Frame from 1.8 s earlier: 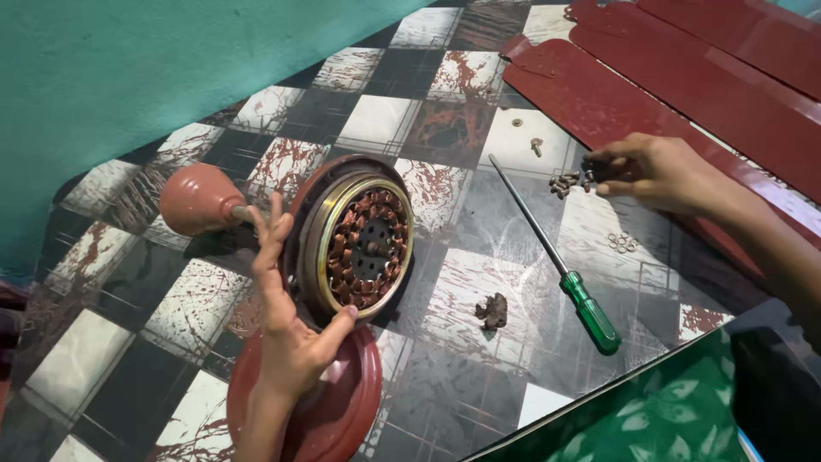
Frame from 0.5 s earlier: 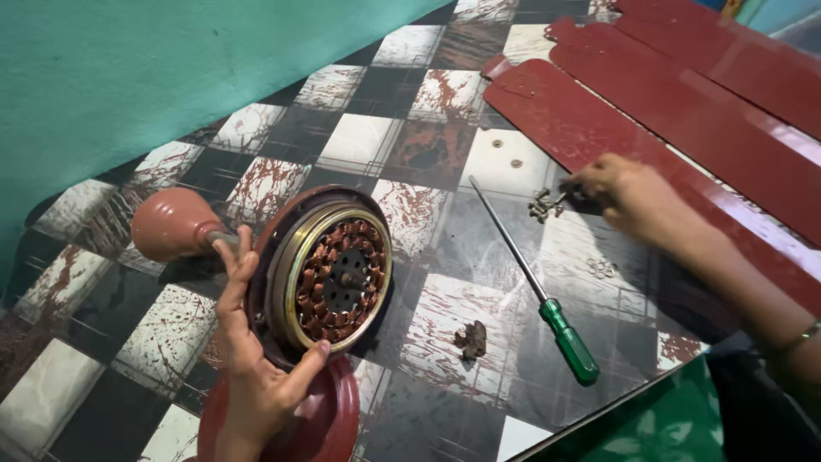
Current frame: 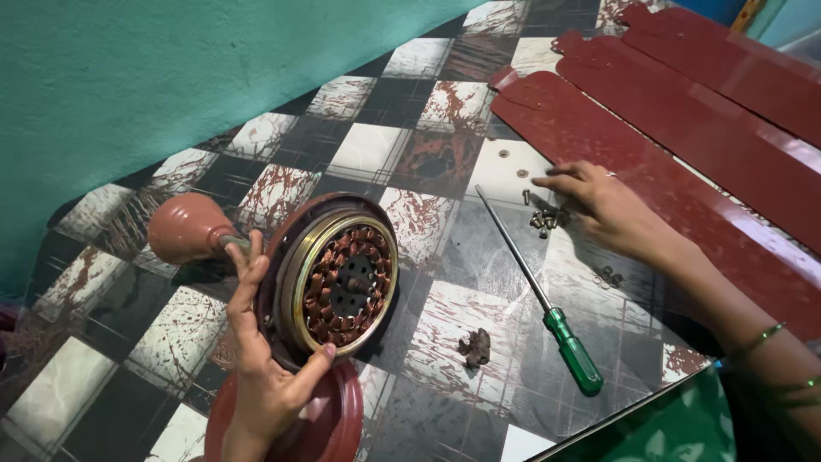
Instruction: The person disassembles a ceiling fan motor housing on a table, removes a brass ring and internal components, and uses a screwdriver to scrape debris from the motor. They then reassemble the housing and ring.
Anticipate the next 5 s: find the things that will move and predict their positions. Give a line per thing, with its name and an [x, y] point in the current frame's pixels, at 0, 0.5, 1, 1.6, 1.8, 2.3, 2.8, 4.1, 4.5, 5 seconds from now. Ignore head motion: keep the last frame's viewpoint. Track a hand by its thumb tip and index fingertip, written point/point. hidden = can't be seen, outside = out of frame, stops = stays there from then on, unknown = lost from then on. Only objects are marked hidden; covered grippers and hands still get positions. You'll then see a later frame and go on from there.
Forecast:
ceiling fan motor with brass ring and downrod: [328, 280] [321, 282] [316, 290] [308, 303] [307, 306] [299, 319] [301, 320] [304, 308] [304, 309] [297, 321]
small dark crumpled rag: [476, 348] [476, 348] [476, 348] [476, 348] [476, 348] [442, 352] [364, 314] hidden hidden hidden
left hand: [331, 339]/[260, 260] [324, 343]/[251, 261] [321, 350]/[248, 268] [316, 359]/[243, 279] [317, 360]/[241, 284] [276, 356]/[248, 281] [266, 357]/[248, 283] [263, 352]/[236, 283] [275, 352]/[241, 281] [277, 354]/[245, 287]
right hand: [574, 212]/[538, 183] [536, 230]/[532, 216] [573, 212]/[518, 200] [593, 205]/[581, 184] [528, 340]/[518, 314] [436, 374]/[442, 357] [345, 338]/[357, 335] [356, 327]/[348, 296] [360, 324]/[341, 298] [352, 338]/[346, 322]

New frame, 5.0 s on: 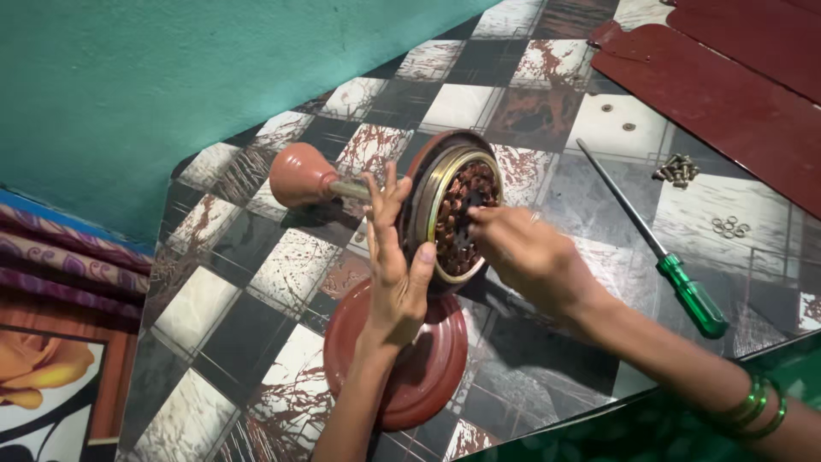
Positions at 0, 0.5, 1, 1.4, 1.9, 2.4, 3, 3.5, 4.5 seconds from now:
ceiling fan motor with brass ring and downrod: [449, 213] [449, 214] [450, 217] [449, 214] [444, 211] [441, 209] [445, 220] [478, 247] [504, 269]
small dark crumpled rag: hidden [509, 215] [502, 224] [502, 213] [452, 155] [432, 202] [438, 150] [502, 176] [576, 231]
left hand: [430, 242]/[404, 180] [428, 240]/[404, 178] [427, 243]/[405, 182] [418, 246]/[402, 181] [412, 246]/[400, 180] [407, 245]/[398, 179] [398, 246]/[394, 179] [353, 188]/[368, 197] [450, 126]/[447, 136]
right hand: [485, 243]/[480, 227] [527, 226]/[514, 213] [515, 238]/[509, 221] [514, 231]/[502, 217] [461, 162]/[464, 150] [451, 229]/[449, 215] [447, 153]/[449, 150] [514, 174]/[504, 175] [592, 220]/[574, 222]

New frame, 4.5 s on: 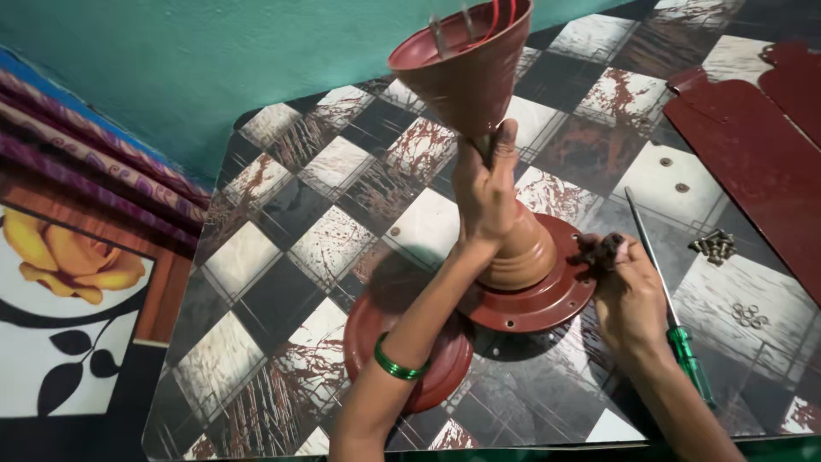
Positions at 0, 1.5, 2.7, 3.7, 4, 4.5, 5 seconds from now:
ceiling fan motor with brass ring and downrod: [526, 272] [529, 274] [518, 254] [485, 165] [480, 163] stops
small dark crumpled rag: [604, 252] hidden hidden [611, 275] stops
left hand: [508, 127]/[502, 135] [514, 345]/[505, 252] [494, 287]/[519, 264] [448, 166]/[444, 138] [446, 145]/[455, 121] [441, 144]/[455, 119] [437, 155]/[456, 139]
right hand: [623, 245]/[604, 242] [580, 313]/[570, 238] [579, 258]/[552, 220] [526, 165]/[523, 128] [517, 153]/[516, 116] [516, 158]/[531, 123] [527, 169]/[525, 142]

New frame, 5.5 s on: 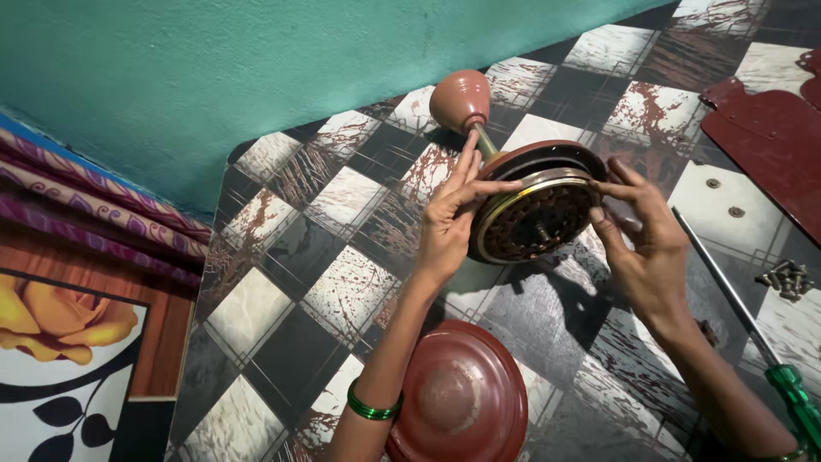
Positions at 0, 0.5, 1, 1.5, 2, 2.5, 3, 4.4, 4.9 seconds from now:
ceiling fan motor with brass ring and downrod: [538, 201] [540, 198] [538, 200] [537, 203] [534, 204] [526, 206] [530, 198] [482, 217] [491, 219]
left hand: [482, 198]/[510, 186] [478, 205]/[515, 178] [482, 204]/[516, 177] [481, 206]/[516, 176] [491, 192]/[494, 153] [478, 196]/[486, 160] [476, 200]/[490, 176] [420, 260]/[407, 234] [443, 201]/[476, 187]
right hand: [594, 215]/[597, 191] [488, 275]/[571, 177] [481, 251]/[542, 179] [484, 260]/[538, 177] [490, 260]/[528, 185] [491, 269]/[531, 188] [590, 239]/[581, 223] [525, 196]/[522, 178] [556, 223]/[540, 197]

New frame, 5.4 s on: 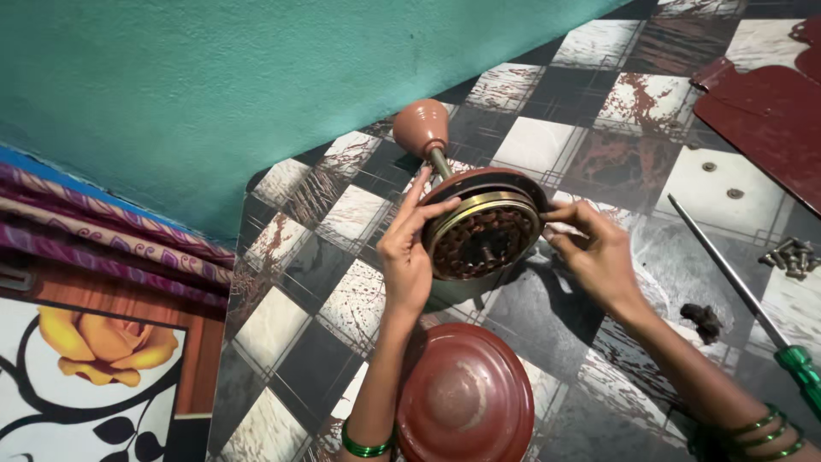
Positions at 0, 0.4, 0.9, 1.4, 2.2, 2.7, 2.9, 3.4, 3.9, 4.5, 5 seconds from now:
ceiling fan motor with brass ring and downrod: [482, 223] [485, 224] [509, 220] [502, 214] [504, 219] [506, 219] [505, 219] [504, 221] [501, 223] stops
left hand: [420, 233]/[453, 198] [426, 251]/[444, 219] [449, 224]/[476, 196] [432, 231]/[466, 191] [433, 231]/[468, 195] [445, 226]/[472, 194] [435, 239]/[473, 196] [445, 227]/[472, 197] [440, 229]/[465, 202] [427, 236]/[454, 195] [435, 232]/[454, 199]
right hand: [548, 235]/[545, 221] [570, 214]/[573, 199] [567, 187]/[562, 170] [569, 222]/[553, 200] [569, 221]/[556, 210] [580, 226]/[559, 214] [579, 226]/[557, 208] [575, 224]/[555, 207] [576, 234]/[552, 216] [579, 230]/[560, 217] [577, 238]/[552, 210]

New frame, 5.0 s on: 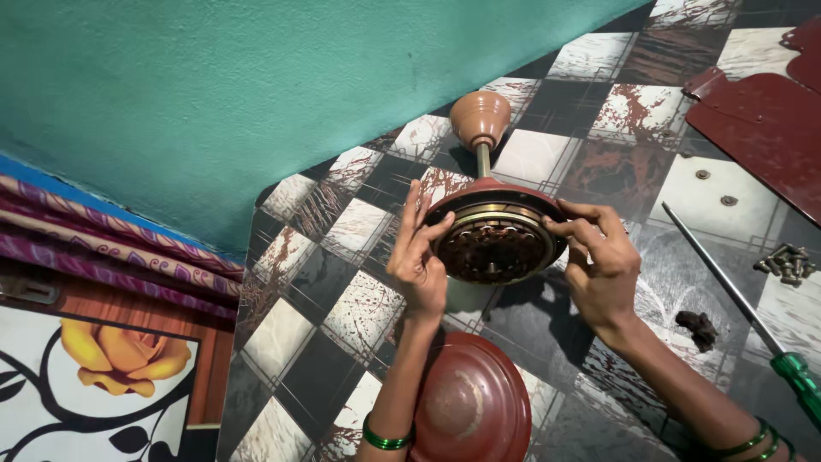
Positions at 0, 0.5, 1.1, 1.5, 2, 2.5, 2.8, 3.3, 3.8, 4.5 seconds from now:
ceiling fan motor with brass ring and downrod: [494, 234] [493, 234] [488, 231] [488, 229] [489, 236] [491, 237] [491, 232] [494, 229] [507, 229] [511, 224]
left hand: [434, 245]/[451, 212] [424, 248]/[447, 215] [441, 294]/[435, 261] [463, 304]/[437, 260] [450, 309]/[428, 261] [455, 306]/[424, 254] [463, 306]/[425, 258] [463, 311]/[439, 268] [466, 311]/[454, 270] [475, 313]/[457, 264]
right hand: [577, 250]/[551, 222] [573, 247]/[545, 220] [567, 236]/[545, 209] [562, 236]/[543, 215] [573, 240]/[558, 235] [575, 236]/[561, 235] [580, 235]/[559, 220] [578, 264]/[560, 223] [576, 257]/[578, 221] [584, 238]/[589, 225]

